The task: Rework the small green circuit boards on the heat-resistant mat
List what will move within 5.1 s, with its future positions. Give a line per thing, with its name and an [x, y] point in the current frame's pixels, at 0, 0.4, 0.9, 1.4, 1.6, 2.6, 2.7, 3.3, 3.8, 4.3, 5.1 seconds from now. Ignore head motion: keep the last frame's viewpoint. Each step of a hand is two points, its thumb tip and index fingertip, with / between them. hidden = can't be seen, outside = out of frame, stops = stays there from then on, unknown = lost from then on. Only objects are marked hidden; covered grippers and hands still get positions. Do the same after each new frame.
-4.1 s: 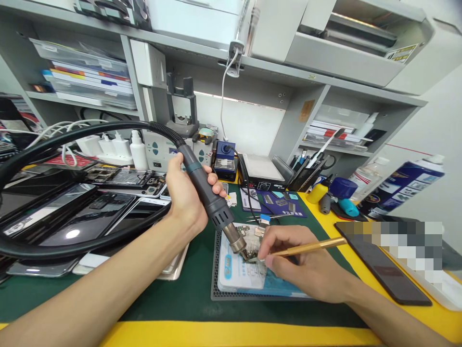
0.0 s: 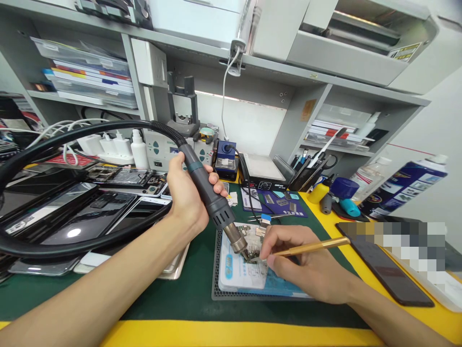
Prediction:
black hot air gun: [208, 196] [208, 196] [208, 196] [208, 196] [208, 196] [208, 196] [208, 196] [207, 196] [203, 195] [160, 48] [172, 49]
gold-handled precision knife: [305, 249] [306, 249] [305, 248] [306, 249] [305, 249] [307, 249] [307, 249] [306, 245] [301, 244] [298, 244] [298, 238]
left hand: [185, 153]/[206, 168] [185, 153]/[205, 168] [185, 153]/[205, 168] [185, 153]/[206, 168] [185, 153]/[206, 168] [184, 154]/[205, 169] [184, 153]/[206, 168] [185, 154]/[206, 168] [175, 136]/[202, 159] outside [184, 6]/[174, 5]
right hand: [271, 263]/[268, 267] [272, 264]/[268, 266] [271, 263]/[268, 267] [272, 264]/[268, 267] [273, 264]/[268, 266] [273, 263]/[268, 266] [273, 264]/[268, 267] [276, 261]/[273, 264] [275, 258]/[274, 264] [273, 262]/[276, 265] [280, 262]/[283, 259]

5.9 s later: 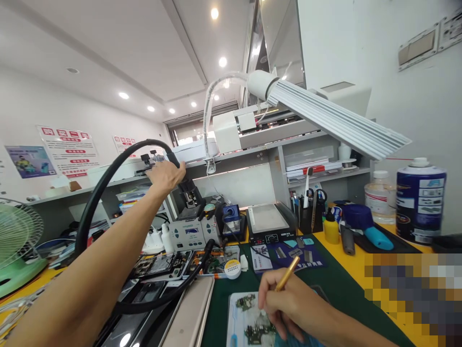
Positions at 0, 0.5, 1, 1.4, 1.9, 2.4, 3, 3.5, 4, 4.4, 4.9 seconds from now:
gold-handled precision knife: [284, 280] [275, 247] [223, 248] [220, 263] [227, 279] [230, 279] [226, 278] [231, 281] stops
metal tweezers: hidden hidden [279, 276] [280, 258] [288, 315] [293, 341] stops
left hand: [184, 161]/[176, 160] [282, 265]/[287, 267] [232, 252]/[236, 256] [225, 256]/[230, 273] [229, 264]/[236, 289] [231, 274]/[238, 292] [230, 282]/[230, 299] [234, 290]/[233, 307] [234, 288]/[234, 304] [234, 293]/[236, 307] [235, 293]/[234, 307]
right hand: [267, 308]/[262, 307] [266, 269]/[267, 277] [280, 264]/[279, 257] [280, 261]/[283, 260] [289, 330]/[290, 342] [291, 346]/outside [289, 345]/outside [289, 346]/outside outside stops

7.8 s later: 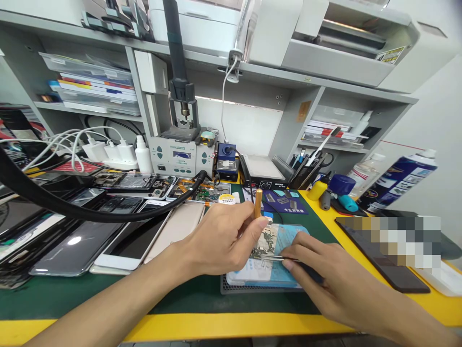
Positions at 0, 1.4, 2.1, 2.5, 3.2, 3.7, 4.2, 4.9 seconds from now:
gold-handled precision knife: [258, 212] [257, 211] [256, 211] [252, 207] [245, 201] [234, 190] [228, 187] [230, 188]
metal tweezers: [278, 258] [280, 257] [280, 259] [281, 258] [285, 253] [287, 243] [282, 243] [280, 246]
small green circuit board: [259, 252] [260, 252] [259, 252] [258, 251] [261, 247] [261, 237] [257, 239] [257, 243]
left hand: [263, 222]/[253, 235] [263, 222]/[254, 233] [264, 221]/[252, 236] [261, 215]/[255, 229] [254, 205]/[250, 222] [242, 190]/[241, 204] [237, 183]/[235, 200] [237, 184]/[234, 202]
right hand: [289, 264]/[282, 269] [292, 263]/[284, 268] [293, 263]/[288, 272] [294, 264]/[287, 270] [300, 259]/[292, 265] [296, 246]/[290, 253] [289, 245]/[284, 251] [286, 246]/[282, 256]

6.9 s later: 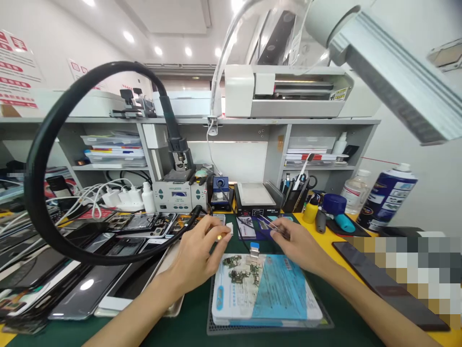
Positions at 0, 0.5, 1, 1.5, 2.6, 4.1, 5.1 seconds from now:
gold-handled precision knife: [221, 236] [257, 228] [278, 222] [263, 236] [264, 237] [259, 237] [262, 240]
small green circuit board: [232, 261] [232, 261] [232, 261] [232, 261] [208, 224] hidden hidden
left hand: [225, 236]/[231, 232] [253, 240]/[252, 236] [276, 224]/[271, 217] [267, 235]/[263, 227] [213, 218]/[210, 215] [235, 284]/[236, 274] [234, 281]/[234, 274]
right hand: [269, 230]/[270, 232] [268, 240]/[267, 232] [272, 238]/[270, 228] [270, 242]/[267, 233] [271, 240]/[269, 234] [273, 239]/[271, 234] [275, 231]/[269, 229]

